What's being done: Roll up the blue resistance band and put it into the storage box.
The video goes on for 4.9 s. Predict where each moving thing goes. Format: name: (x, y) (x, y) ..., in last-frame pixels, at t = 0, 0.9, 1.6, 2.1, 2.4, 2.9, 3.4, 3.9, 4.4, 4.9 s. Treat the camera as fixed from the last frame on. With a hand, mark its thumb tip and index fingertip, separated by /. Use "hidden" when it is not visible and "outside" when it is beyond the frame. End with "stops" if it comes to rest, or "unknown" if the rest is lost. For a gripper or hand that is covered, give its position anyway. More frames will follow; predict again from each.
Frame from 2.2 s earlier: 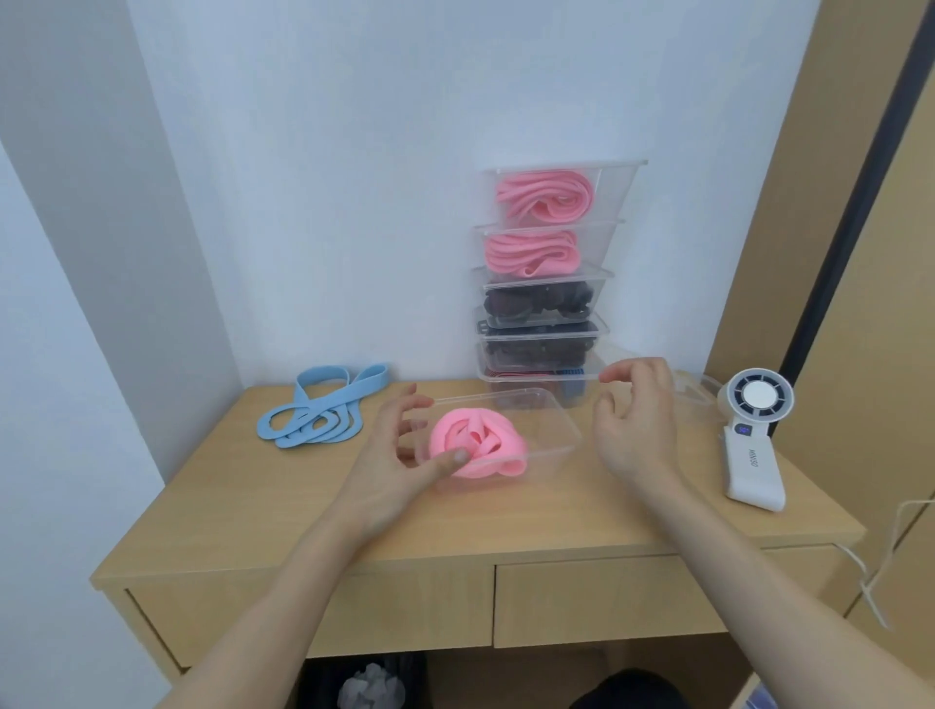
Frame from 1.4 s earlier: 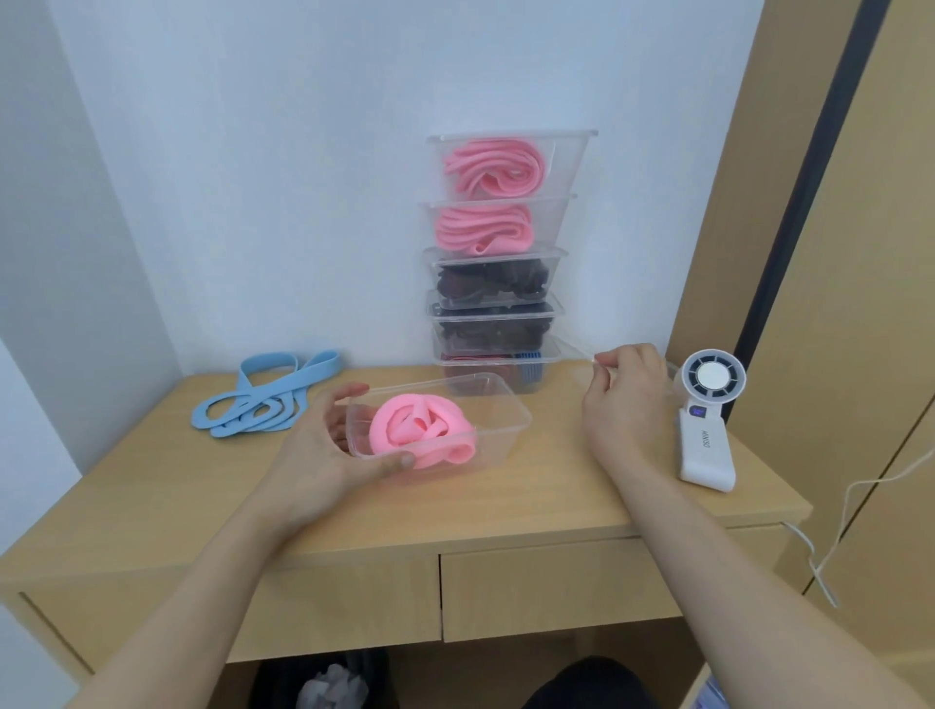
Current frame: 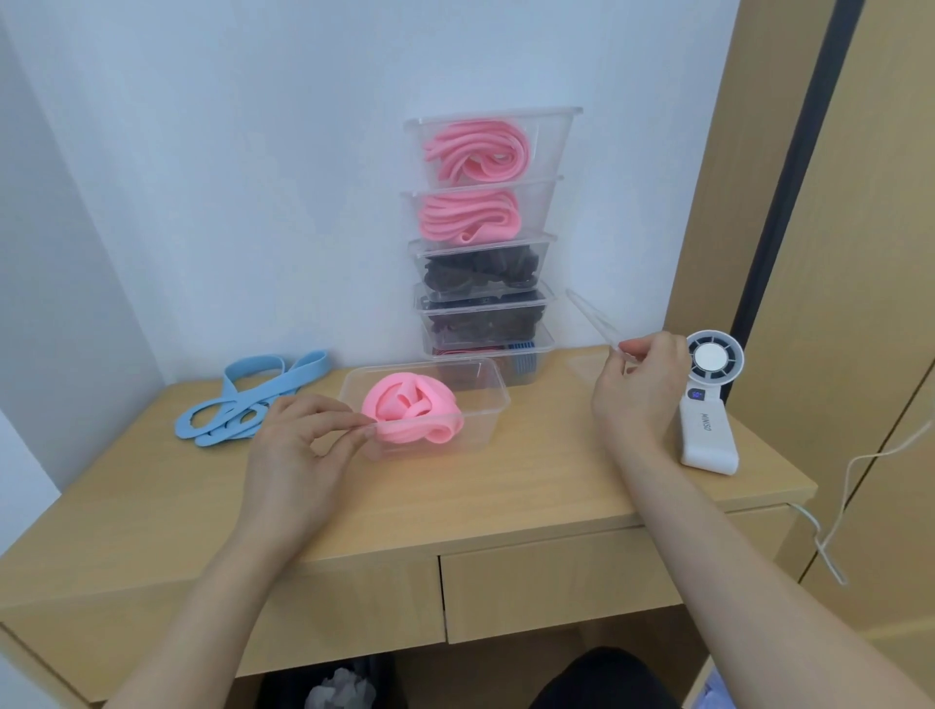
clear box with coiled pink band: (424, 408) (421, 403) (423, 406) (420, 410) (421, 412) (423, 410) (416, 423) stops
clear plastic lid: (606, 330) (612, 317) (460, 353) (423, 370) (419, 384) (420, 389) (414, 400) stops
left hand: (367, 433)/(372, 427) (379, 434)/(378, 432) (381, 429)/(376, 422) (337, 403)/(344, 420) (337, 400)/(340, 431) (336, 413)/(338, 379) (334, 397)/(332, 379) (322, 402)/(334, 365) (337, 403)/(355, 372) (328, 407)/(349, 372)
right hand: (622, 352)/(625, 349) (643, 340)/(658, 356) (523, 374)/(547, 384) (506, 377)/(505, 414) (499, 375)/(525, 403) (492, 379)/(520, 398) (491, 393)/(511, 417) (487, 393)/(478, 370) (499, 397)/(486, 364) (482, 385)/(472, 371)

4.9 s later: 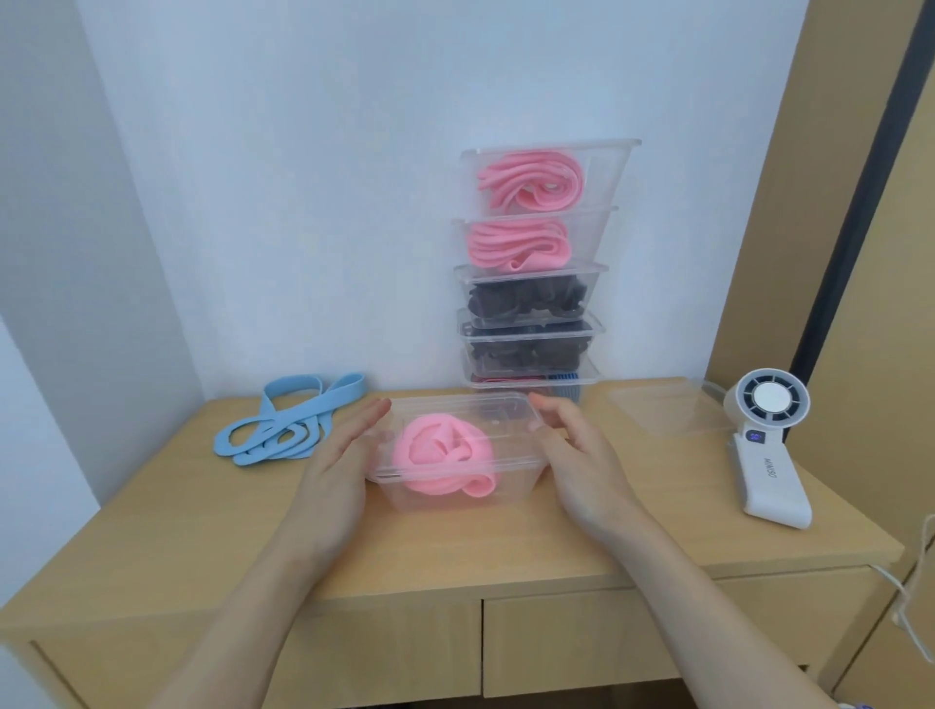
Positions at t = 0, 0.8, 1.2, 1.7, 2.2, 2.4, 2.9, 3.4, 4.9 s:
clear plastic lid: (457, 433) (458, 437) (458, 427) (455, 433) (452, 435) (453, 437) (447, 427) (443, 426) (443, 419)
left hand: (371, 431)/(392, 396) (381, 447)/(387, 397) (373, 438)/(388, 393) (377, 437)/(384, 401) (394, 433)/(391, 402) (388, 438)/(393, 403) (369, 442)/(386, 405) (359, 426)/(370, 397) (342, 394)/(362, 366)
right hand: (528, 416)/(519, 401) (518, 425)/(522, 406) (524, 422)/(504, 400) (531, 435)/(513, 402) (533, 433)/(517, 403) (546, 444)/(518, 407) (528, 463)/(521, 398) (530, 435)/(531, 444) (519, 405)/(527, 396)

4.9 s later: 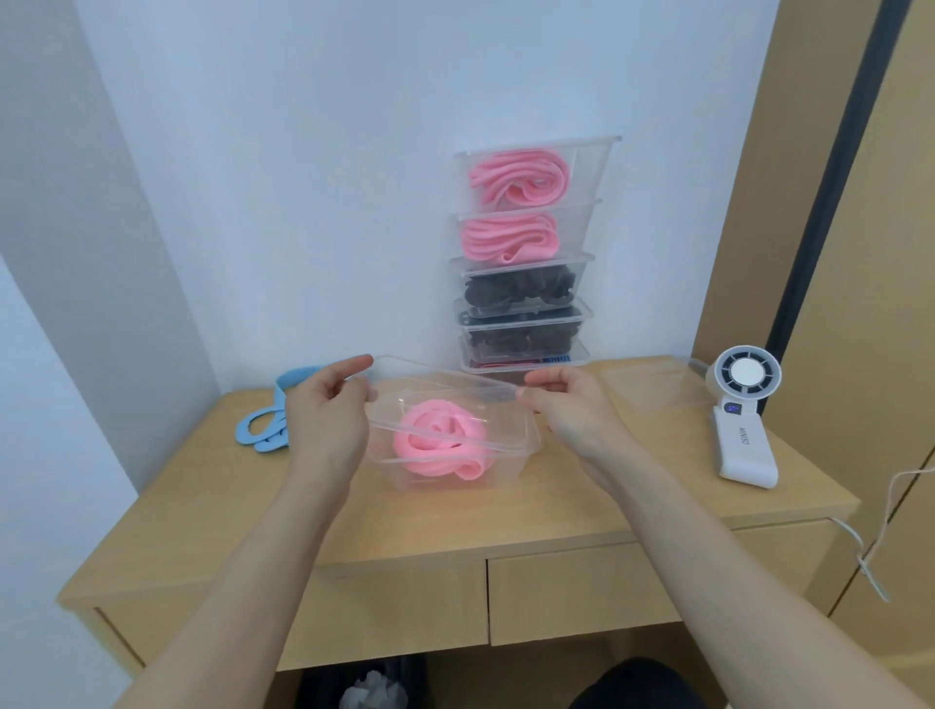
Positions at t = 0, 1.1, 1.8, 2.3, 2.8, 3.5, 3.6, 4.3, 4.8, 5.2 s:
clear box with coiled pink band: (454, 439) (458, 438) (456, 439) (459, 439) (450, 435) (435, 430) (431, 431) (434, 415) stops
clear plastic lid: (446, 403) (460, 414) (457, 415) (459, 418) (449, 413) (435, 400) stops
left hand: (353, 384)/(369, 358) (382, 421)/(388, 391) (385, 412)/(398, 381) (428, 414)/(423, 382) (440, 440)/(411, 390) (425, 423)/(408, 403) (423, 424)/(397, 389) (427, 424)/(403, 383) (420, 378)/(400, 352) (470, 280)/(463, 276)
right hand: (515, 388)/(522, 379) (518, 395)/(513, 376) (518, 405)/(517, 397) (496, 421)/(490, 387) (530, 410)/(503, 383) (504, 424)/(497, 400) (501, 424)/(497, 399) (476, 442)/(482, 396) (585, 311)/(588, 301) (571, 267)/(584, 253)

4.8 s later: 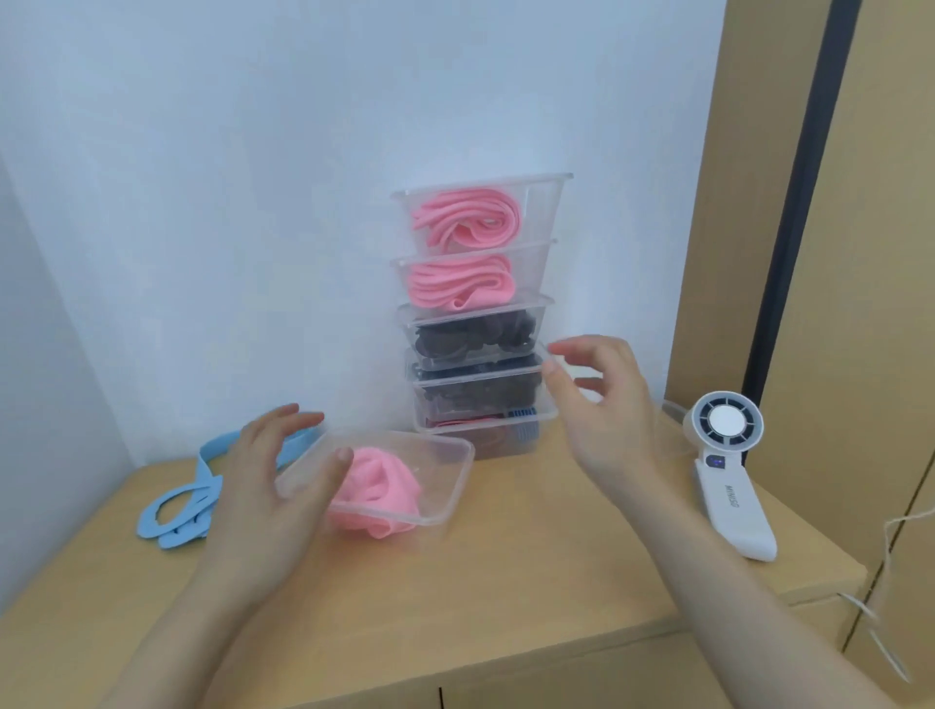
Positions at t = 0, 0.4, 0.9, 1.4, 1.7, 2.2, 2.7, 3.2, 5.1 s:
clear box with coiled pink band: (380, 484) (380, 484) (380, 484) (380, 484) (380, 484) (380, 484) (380, 484) (380, 484) (402, 505)
clear plastic lid: (380, 471) (380, 471) (380, 471) (380, 471) (380, 471) (380, 471) (380, 471) (380, 471) (404, 494)
left hand: (354, 452)/(334, 419) (418, 330)/(410, 325) (409, 333)/(408, 325) (407, 267)/(407, 268) (404, 268)/(404, 269) (430, 213)/(412, 181) (428, 201)/(423, 189) (401, 344)/(357, 323) (368, 563)/(398, 450)
right hand: (546, 363)/(549, 351) (530, 312)/(543, 297) (536, 314)/(541, 298) (540, 320)/(545, 299) (536, 324)/(543, 298) (533, 323)/(539, 297) (533, 322)/(542, 295) (525, 367)/(552, 328) (549, 481)/(547, 474)

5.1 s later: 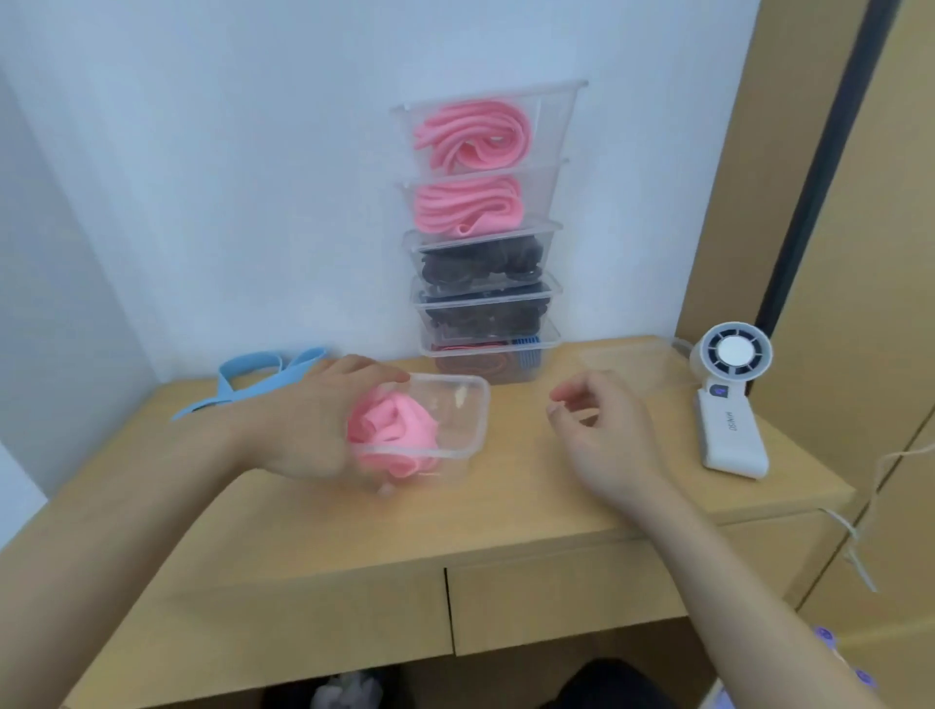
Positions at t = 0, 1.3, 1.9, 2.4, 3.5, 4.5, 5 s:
clear box with coiled pink band: (412, 425) (512, 50) (444, 419) (439, 431) (439, 431) (320, 415) (321, 415)
clear plastic lid: (415, 412) outside (443, 391) (440, 393) hidden hidden hidden
stack of four clear boxes with pink and black bands: (481, 225) (481, 225) (481, 225) (477, 223) (442, 256) (298, 255) (298, 255)
left hand: (381, 469)/(409, 370) (432, 35)/outside (375, 471)/(388, 406) (451, 321)/(387, 177) (408, 363)/(318, 198) (264, 357)/(178, 201) (263, 362)/(194, 216)
right hand: (555, 404)/(553, 397) (580, 2)/outside (487, 441)/(505, 373) (515, 301)/(559, 180) (487, 367)/(528, 222) (348, 357)/(389, 226) (346, 363)/(388, 225)

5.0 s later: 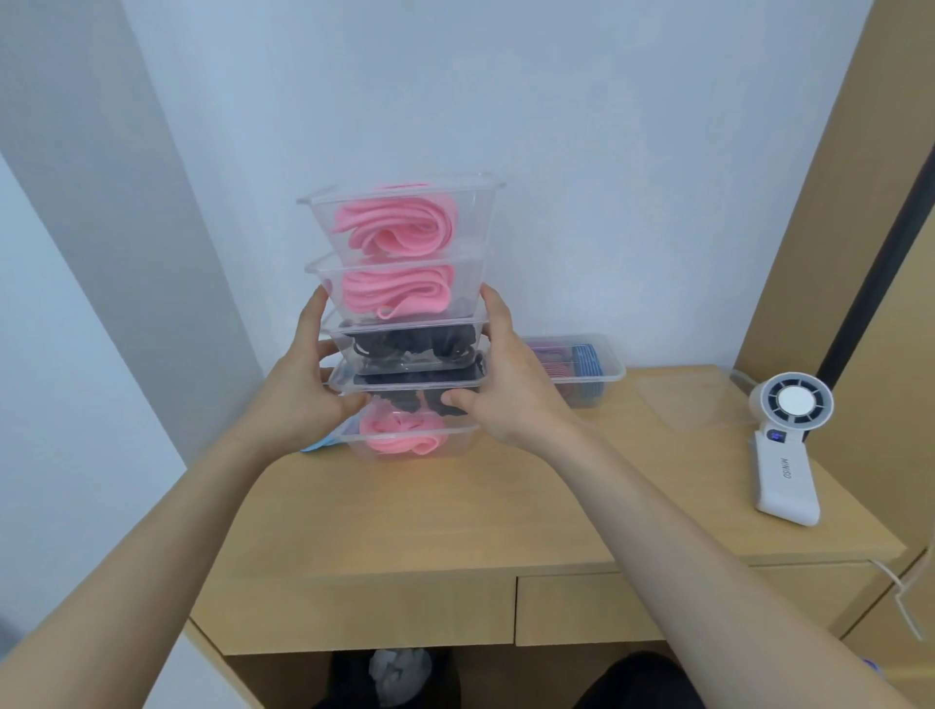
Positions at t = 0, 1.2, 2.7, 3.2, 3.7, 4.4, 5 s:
clear box with red and blue bands: (562, 368) (601, 439) (585, 445) (590, 443) (586, 438) (626, 380) (600, 395)
empty clear plastic box: hidden (598, 457) (581, 458) (585, 454) (580, 451) (590, 456) (518, 498)
left hand: (374, 391)/(329, 274) (583, 505)/(557, 435) (558, 461)/(513, 392) (561, 453)/(516, 394) (553, 450)/(513, 400) (570, 499)/(514, 402) (474, 557)/(453, 426)
right hand: (440, 396)/(481, 280) (607, 474)/(620, 430) (569, 423)/(539, 396) (576, 415)/(548, 389) (576, 414)/(549, 390) (624, 354)/(597, 339) (571, 389)/(576, 349)

